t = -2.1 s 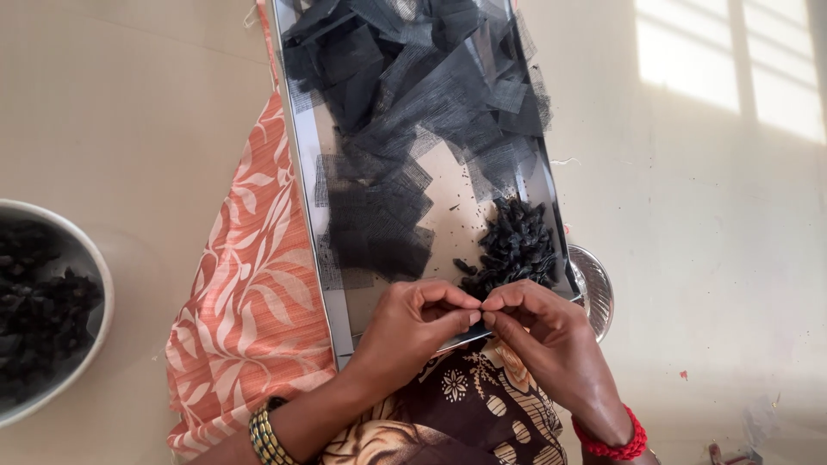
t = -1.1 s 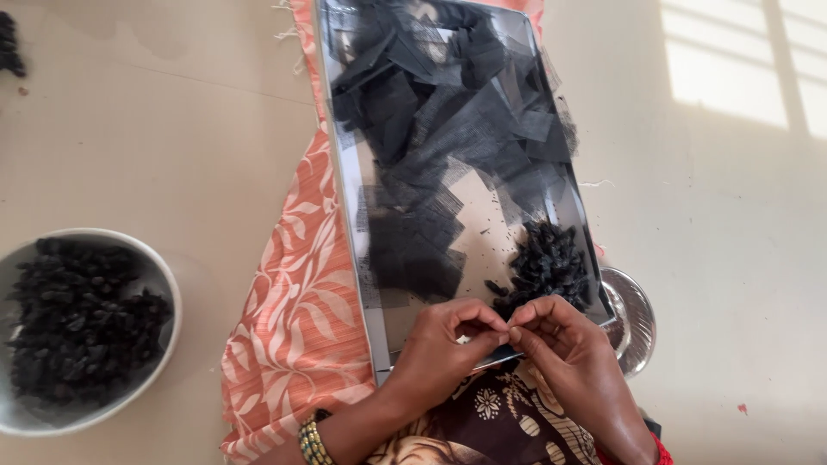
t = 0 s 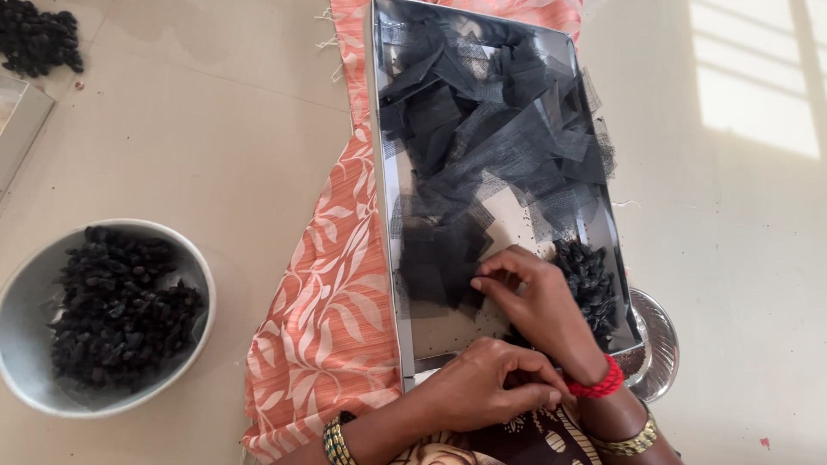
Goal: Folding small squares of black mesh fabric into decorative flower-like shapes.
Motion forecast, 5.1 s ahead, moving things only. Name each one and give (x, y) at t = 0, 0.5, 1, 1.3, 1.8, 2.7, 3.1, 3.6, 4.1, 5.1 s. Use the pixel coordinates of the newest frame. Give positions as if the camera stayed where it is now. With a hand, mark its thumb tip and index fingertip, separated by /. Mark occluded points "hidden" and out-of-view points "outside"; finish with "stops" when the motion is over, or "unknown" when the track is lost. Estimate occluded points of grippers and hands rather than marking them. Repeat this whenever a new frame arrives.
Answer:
black mesh square: (468, 284) (522, 271) (509, 322) (508, 328) (517, 327) (512, 343) (509, 343) (496, 344) (518, 341) (517, 344)
left hand: (550, 394)/(562, 391) (504, 316)/(511, 310) (496, 311)/(496, 311) (501, 323)/(511, 320) (505, 322)/(518, 320) (503, 333)/(519, 332) (508, 339)/(526, 337) (489, 335)/(506, 334) (503, 335)/(520, 335) (510, 335)/(523, 338)
right hand: (477, 285)/(485, 274) (550, 285)/(542, 281) (569, 319)/(557, 315) (626, 329)/(624, 323) (576, 357)/(576, 350) (557, 344)/(544, 330) (537, 344)/(525, 327) (657, 318)/(652, 305) (575, 354)/(584, 352) (541, 346)/(535, 331)

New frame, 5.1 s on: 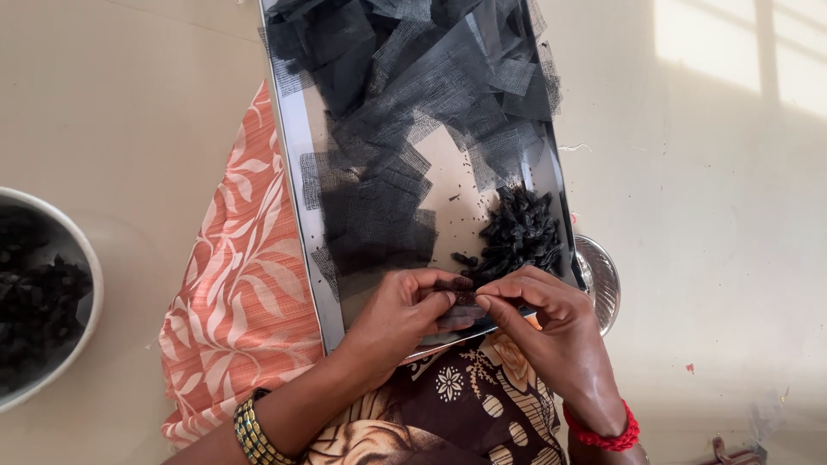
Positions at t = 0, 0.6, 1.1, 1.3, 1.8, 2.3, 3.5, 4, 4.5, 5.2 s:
black mesh square: (461, 304) (462, 301) (465, 296) (468, 295) (463, 298) (469, 297) (473, 295) (483, 295) (483, 302) (469, 303)
left hand: (454, 294)/(469, 295) (455, 294)/(470, 296) (451, 289)/(469, 291) (450, 288)/(470, 289) (451, 290)/(474, 289) (457, 289)/(476, 292) (463, 297)/(468, 289) (470, 300)/(470, 270) (469, 300)/(474, 287) (466, 300)/(466, 295)
right hand: (485, 305)/(479, 289) (487, 307)/(481, 293) (646, 274)/(650, 266) (602, 279)/(595, 261) (506, 318)/(474, 291) (495, 306)/(486, 291) (485, 306)/(483, 279) (496, 299)/(489, 285) (490, 302)/(483, 294) (479, 308)/(473, 293)

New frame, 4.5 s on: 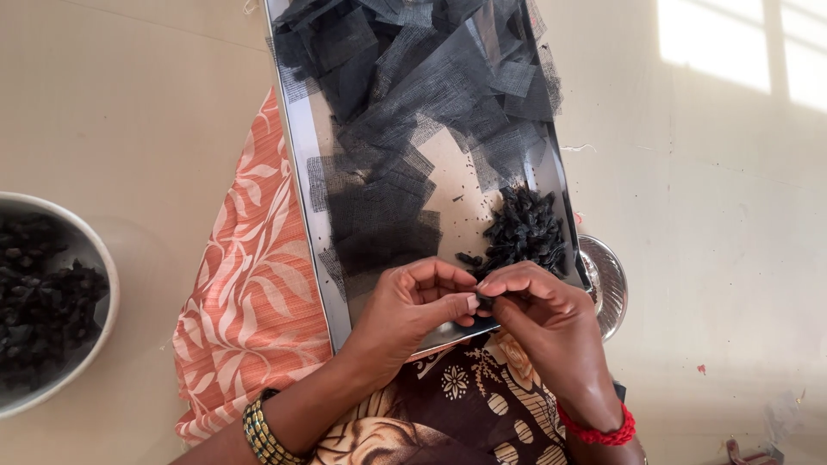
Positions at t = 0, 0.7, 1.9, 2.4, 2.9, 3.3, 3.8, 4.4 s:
left hand: (469, 299)/(475, 286) (467, 299)/(467, 294) (483, 318)/(487, 310) (475, 294)/(482, 306) (474, 307)/(477, 300) (490, 330)/(491, 314) (477, 309)/(482, 306) (481, 297)/(478, 273)
right hand: (491, 301)/(483, 293) (479, 306)/(473, 292) (507, 308)/(497, 297) (498, 308)/(493, 295) (497, 309)/(492, 296) (505, 306)/(504, 289) (499, 313)/(495, 297) (502, 300)/(509, 274)

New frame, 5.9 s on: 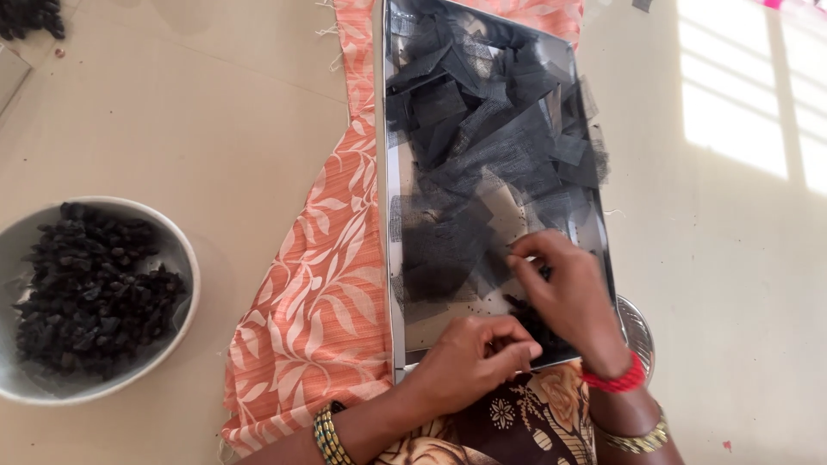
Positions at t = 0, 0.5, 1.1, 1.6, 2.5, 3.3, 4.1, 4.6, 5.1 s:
black mesh square: (492, 265) (525, 247) (530, 215) (519, 278) (508, 313) (509, 317) (509, 329) (504, 329) (512, 328)
black mesh square: hidden hidden hidden hidden (518, 339) (525, 342) (541, 371) stops
left hand: (534, 350)/(526, 363) (520, 327)/(518, 339) (514, 322)/(518, 308) (507, 309)/(506, 288) (495, 304)/(489, 319) (500, 313)/(508, 304) (501, 322)/(517, 321) (501, 321)/(521, 326) (500, 321)/(519, 319)
right hand: (513, 260)/(517, 251) (551, 270)/(548, 263) (533, 223)/(545, 211) (546, 297)/(536, 294) (575, 348)/(579, 331) (579, 355)/(579, 350) (550, 334)/(537, 319) (539, 334)/(524, 319) (561, 335)/(547, 318)

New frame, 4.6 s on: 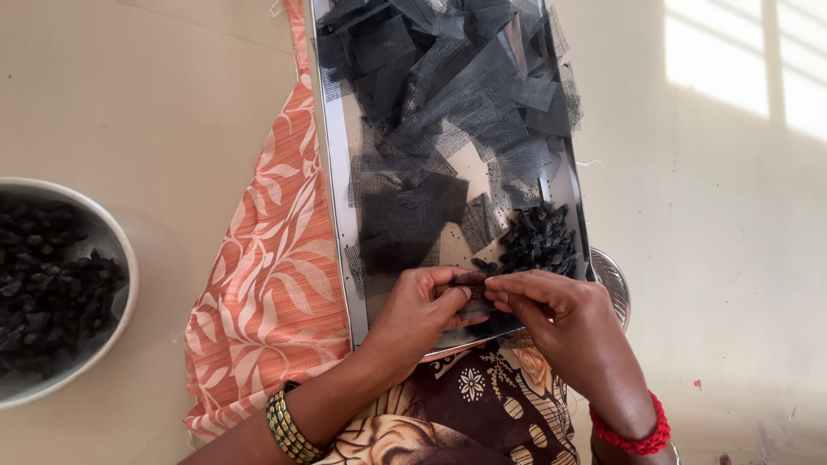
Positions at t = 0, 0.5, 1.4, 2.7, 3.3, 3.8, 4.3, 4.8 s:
black mesh square: (474, 293) (483, 292) (478, 283) (480, 286) (486, 278) (490, 284) (492, 294) (500, 289)
black mesh square: (514, 337) (521, 335) (502, 315) (531, 240) stops
left hand: (471, 285)/(492, 289) (471, 286)/(490, 282) (464, 279)/(484, 280) (469, 283)/(489, 281) (469, 271)/(488, 276) (476, 290)/(485, 277) (480, 302)/(486, 289) (481, 291)/(491, 283)
right hand: (510, 296)/(494, 281) (533, 296)/(518, 279) (531, 303)/(527, 279) (506, 301)/(493, 281) (512, 284)/(508, 270) (514, 292)/(506, 279) (500, 300)/(500, 264) (515, 290)/(510, 279)

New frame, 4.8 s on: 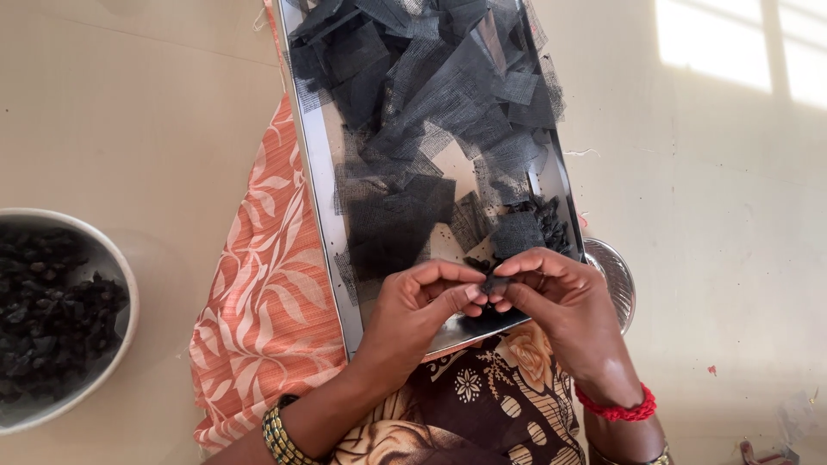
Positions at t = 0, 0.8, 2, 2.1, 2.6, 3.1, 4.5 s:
left hand: (471, 288)/(481, 280) (475, 295)/(477, 288) (473, 296)/(475, 289) (475, 298)/(476, 290) (487, 307)/(491, 298) (481, 300)/(489, 289) (481, 297)/(495, 288)
right hand: (507, 285)/(501, 274) (495, 292)/(487, 286) (493, 314)/(480, 287) (491, 314)/(482, 291) (507, 299)/(496, 288) (503, 303)/(495, 288) (511, 300)/(511, 290)

